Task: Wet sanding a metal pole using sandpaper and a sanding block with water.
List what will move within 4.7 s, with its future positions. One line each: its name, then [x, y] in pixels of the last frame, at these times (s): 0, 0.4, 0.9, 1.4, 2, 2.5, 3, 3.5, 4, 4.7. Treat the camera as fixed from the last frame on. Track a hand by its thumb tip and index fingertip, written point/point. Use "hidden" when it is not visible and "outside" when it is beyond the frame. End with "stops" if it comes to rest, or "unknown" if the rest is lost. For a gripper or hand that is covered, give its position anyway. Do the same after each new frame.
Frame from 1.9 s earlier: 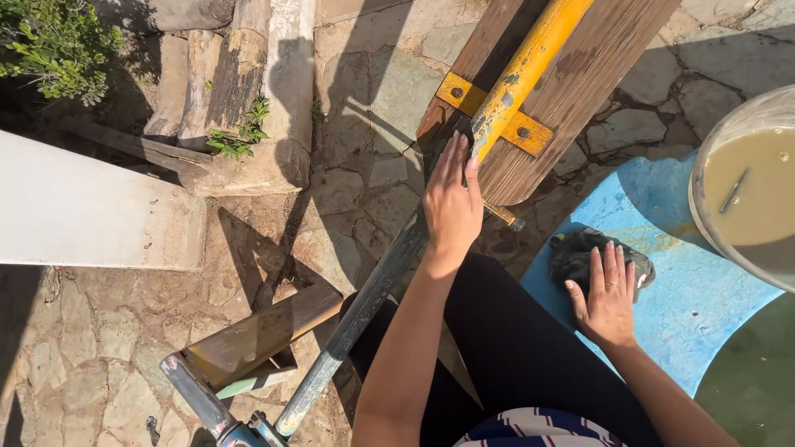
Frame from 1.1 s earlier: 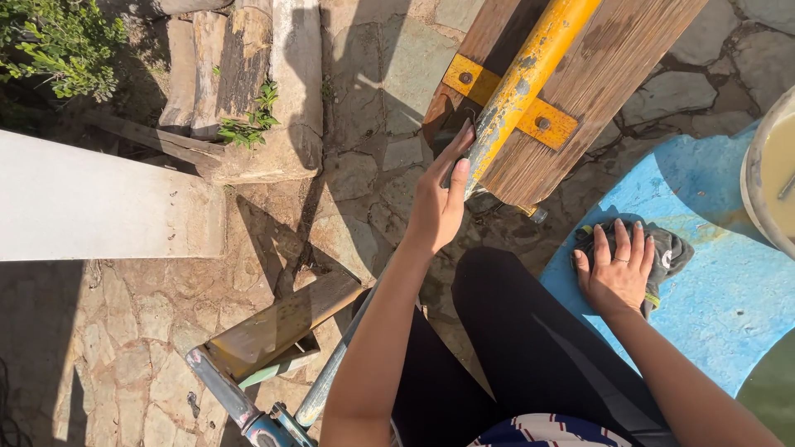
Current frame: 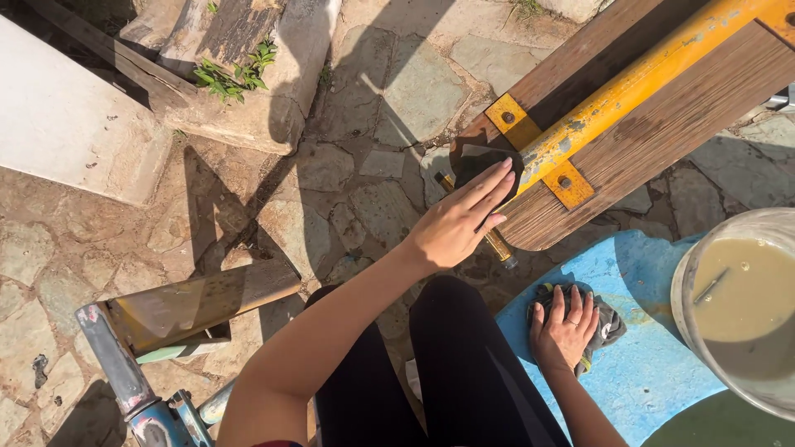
dark sandpaper sheet: [487, 176] [541, 143] [507, 174] [459, 225] [505, 169] [493, 180] [521, 146] [457, 190] [507, 149] [459, 188]
left hand: [504, 217]/[513, 175] [552, 192]/[561, 144] [524, 224]/[542, 186] [474, 244]/[499, 215] [494, 210]/[530, 184] [498, 212]/[525, 184] [531, 201]/[545, 156] [475, 194]/[484, 162] [529, 156]/[537, 124] [477, 198]/[491, 168]

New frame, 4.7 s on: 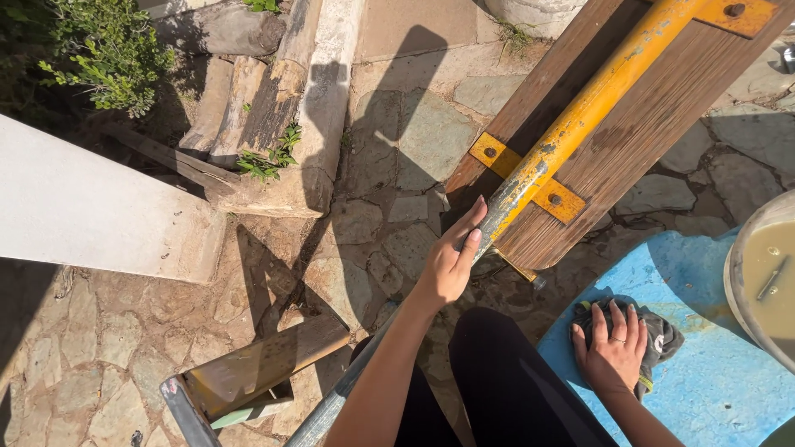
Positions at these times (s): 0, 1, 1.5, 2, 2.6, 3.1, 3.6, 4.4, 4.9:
dark sandpaper sheet: [462, 223] [448, 247] [453, 251] [439, 260] [425, 277] [417, 283] [418, 293] [500, 189] [510, 177]
left hand: [479, 230]/[489, 200] [460, 252]/[469, 224] [471, 267]/[464, 231] [475, 276]/[461, 249] [472, 284]/[448, 256] [457, 286]/[439, 259] [439, 284]/[431, 261] [525, 214]/[518, 180] [526, 192]/[531, 166]

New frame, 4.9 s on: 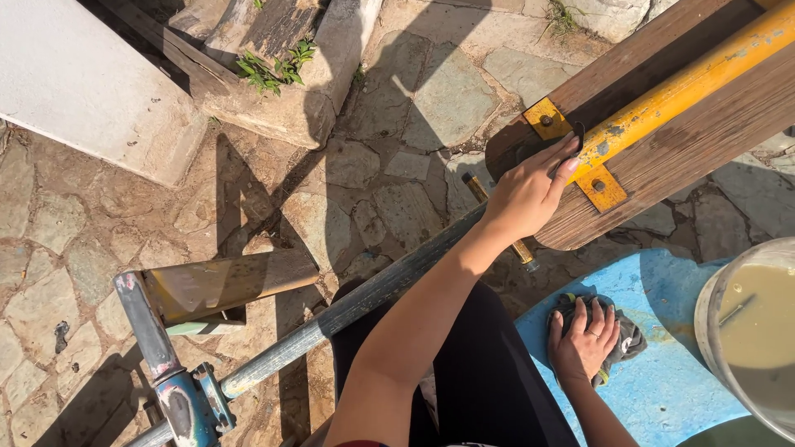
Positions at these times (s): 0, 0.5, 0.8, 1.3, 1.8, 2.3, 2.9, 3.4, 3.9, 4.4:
dark sandpaper sheet: [551, 151] [538, 164] [437, 230] [457, 215] [460, 222] [435, 232] [414, 238] [423, 232] [434, 227] [453, 201]
left hand: [567, 170]/[573, 146] [551, 194]/[556, 157] [458, 259]/[464, 224] [481, 259]/[499, 228] [458, 252]/[485, 233] [445, 268]/[472, 245] [426, 233]/[435, 224] [433, 234]/[413, 245] [450, 225]/[447, 202] [473, 220]/[459, 194]

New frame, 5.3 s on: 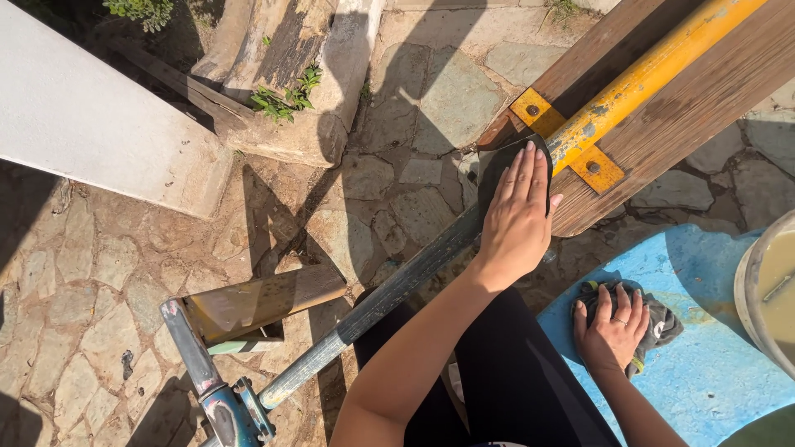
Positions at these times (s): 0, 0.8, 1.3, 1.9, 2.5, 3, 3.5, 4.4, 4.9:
dark sandpaper sheet: [513, 171] [535, 149] [554, 124] [528, 142] [561, 116] [562, 119] [575, 113] [554, 129] [557, 120]
left hand: [558, 193]/[539, 150] [560, 173]/[559, 132] [558, 149]/[571, 117] [563, 139]/[546, 126] [566, 141]/[575, 110] [583, 174]/[591, 120] [562, 159]/[607, 116] [575, 186]/[587, 134] [581, 172]/[585, 118]

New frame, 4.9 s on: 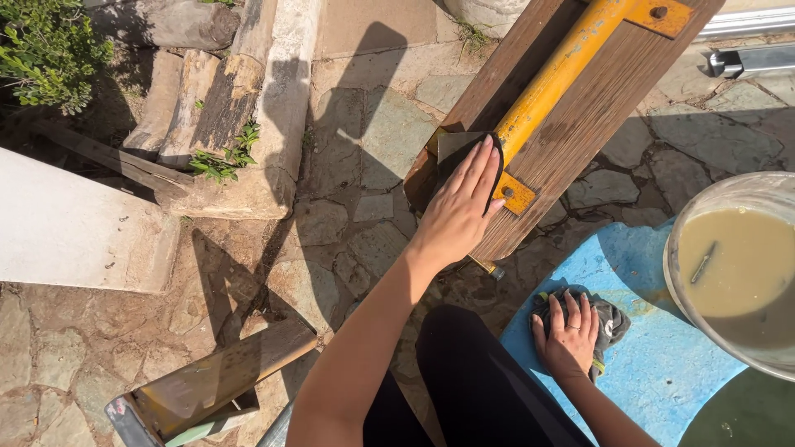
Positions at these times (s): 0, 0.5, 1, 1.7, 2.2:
dark sandpaper sheet: [467, 161] [378, 278] [384, 277] [450, 207] [466, 169]
left hand: [499, 205]/[491, 156] [375, 279]/[385, 275] [415, 311]/[418, 276] [469, 254]/[479, 215] [486, 220]/[493, 177]

